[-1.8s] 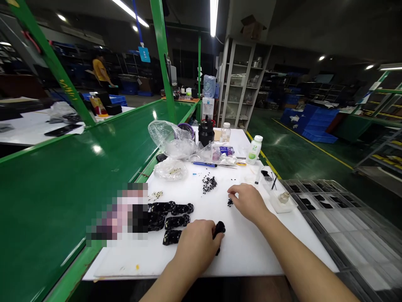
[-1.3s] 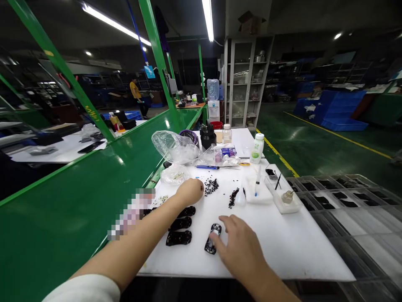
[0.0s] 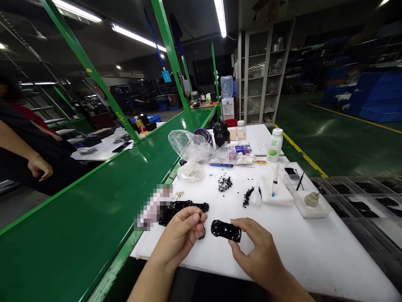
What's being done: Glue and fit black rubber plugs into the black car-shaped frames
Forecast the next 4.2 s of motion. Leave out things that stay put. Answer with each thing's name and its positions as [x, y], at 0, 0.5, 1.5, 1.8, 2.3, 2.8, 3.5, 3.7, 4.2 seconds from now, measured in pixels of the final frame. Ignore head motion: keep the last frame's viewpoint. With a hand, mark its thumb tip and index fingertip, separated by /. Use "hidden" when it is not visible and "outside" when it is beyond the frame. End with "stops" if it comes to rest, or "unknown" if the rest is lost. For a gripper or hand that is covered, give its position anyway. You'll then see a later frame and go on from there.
black car-shaped frame: [226, 231] [231, 224] [233, 228] [234, 226] [239, 218] [239, 221] [236, 224] [236, 226] [233, 228]
tiny black rubber plug: hidden hidden hidden hidden [227, 195] [224, 215] [223, 218] [223, 220] [220, 222]
left hand: [202, 215]/[200, 213] [200, 212]/[202, 216] [218, 187]/[219, 193] [235, 190]/[237, 191] [227, 193]/[226, 201] [224, 213]/[223, 221] [224, 217]/[220, 225] [222, 219]/[220, 226] [220, 221]/[220, 227]
right hand: [236, 239]/[232, 222] [237, 234]/[235, 218] [240, 239]/[238, 222] [243, 239]/[240, 221] [245, 229]/[244, 211] [246, 230]/[242, 212] [245, 234]/[237, 216] [244, 236]/[237, 218] [243, 238]/[235, 220]

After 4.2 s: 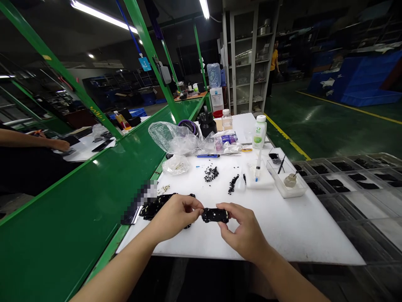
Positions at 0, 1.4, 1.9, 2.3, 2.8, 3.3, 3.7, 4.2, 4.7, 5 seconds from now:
black car-shaped frame: [215, 216] [217, 212] [232, 215] [236, 214] [235, 213] [235, 213] [236, 212] [242, 197] [250, 197] [250, 198]
thin glue applicator needle: [295, 174] [295, 174] [293, 172] [316, 165] [234, 200] [234, 202] [314, 161] [291, 168] stops
left hand: [202, 211]/[203, 216] [209, 202]/[205, 199] [224, 209]/[222, 208] [228, 209]/[224, 206] [230, 208]/[225, 205] [230, 207]/[225, 205] [229, 208]/[224, 205] [232, 194]/[225, 193] [240, 194]/[235, 193] [241, 194]/[236, 194]
right hand: [225, 224]/[216, 208] [227, 225]/[226, 201] [294, 172]/[294, 172] [312, 168]/[311, 169] [242, 200]/[239, 200] [243, 202]/[240, 201] [321, 163]/[316, 167] [271, 187]/[271, 177] [254, 200]/[252, 186] [253, 200]/[251, 186]

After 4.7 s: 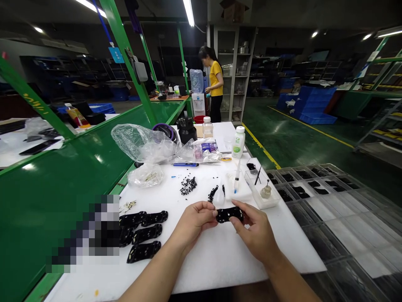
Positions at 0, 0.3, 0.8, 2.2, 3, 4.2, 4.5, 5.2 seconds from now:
left hand: [219, 212]/[213, 210] [220, 212]/[215, 211] [220, 214]/[215, 211] [220, 213]/[213, 211] [224, 226]/[222, 201] unknown

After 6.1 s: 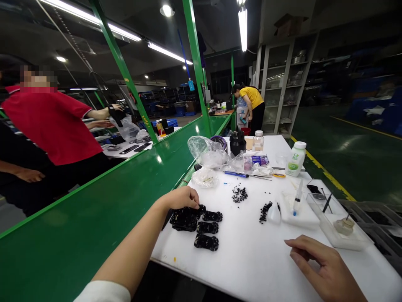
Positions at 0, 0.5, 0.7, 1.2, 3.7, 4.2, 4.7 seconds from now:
black car-shaped frame: [195, 209] [269, 211] [275, 214] [278, 218] [272, 228] [268, 219] [254, 197]
left hand: [199, 207]/[197, 206] [255, 210]/[254, 209] [238, 203]/[241, 206] [245, 208]/[246, 209] [260, 231]/[259, 221] [257, 222]/[256, 215] [248, 201]/[242, 195]
right hand: [292, 254]/[285, 246] [270, 209]/[267, 215] [277, 209]/[274, 216] [277, 216]/[274, 215] unknown

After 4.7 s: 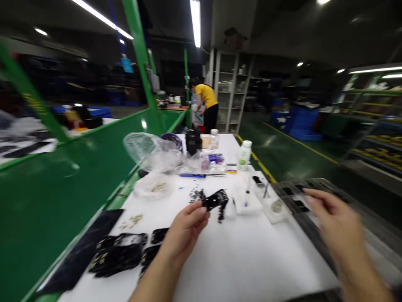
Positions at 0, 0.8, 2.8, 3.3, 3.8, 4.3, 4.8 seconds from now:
black car-shaped frame: [214, 201] [223, 205] [224, 217] [222, 222] [219, 229] [221, 232] [224, 237]
clear syringe with blue tip: [248, 188] [248, 188] [248, 188] [248, 188] [248, 188] [244, 179] [251, 191]
left hand: [209, 209]/[202, 203] [215, 213]/[208, 208] [214, 220]/[220, 212] unknown

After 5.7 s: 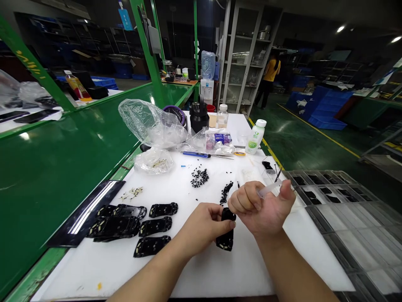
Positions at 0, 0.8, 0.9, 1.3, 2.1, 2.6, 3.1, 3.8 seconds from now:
black car-shaped frame: [226, 229] [226, 230] [226, 230] [223, 224] [206, 207] [207, 208] [222, 225] [223, 231]
clear syringe with blue tip: [267, 191] [269, 189] [269, 190] [289, 169] [249, 169] stops
small white glue squeeze bottle: [233, 194] [233, 194] [233, 194] [233, 194] [230, 188] [240, 187] [267, 186] [264, 201]
left hand: [234, 225]/[224, 229] [236, 225]/[223, 228] [235, 226]/[223, 229] [233, 219]/[225, 224] [214, 199]/[211, 204] [217, 201]/[216, 203] [228, 221]/[221, 226] [233, 223]/[223, 230]
right hand: [289, 179]/[262, 208] [291, 178]/[264, 207] [289, 178]/[263, 207] [298, 166]/[275, 178] [229, 194]/[234, 179] [238, 188]/[236, 184] [273, 172]/[262, 183] [254, 193]/[247, 199]

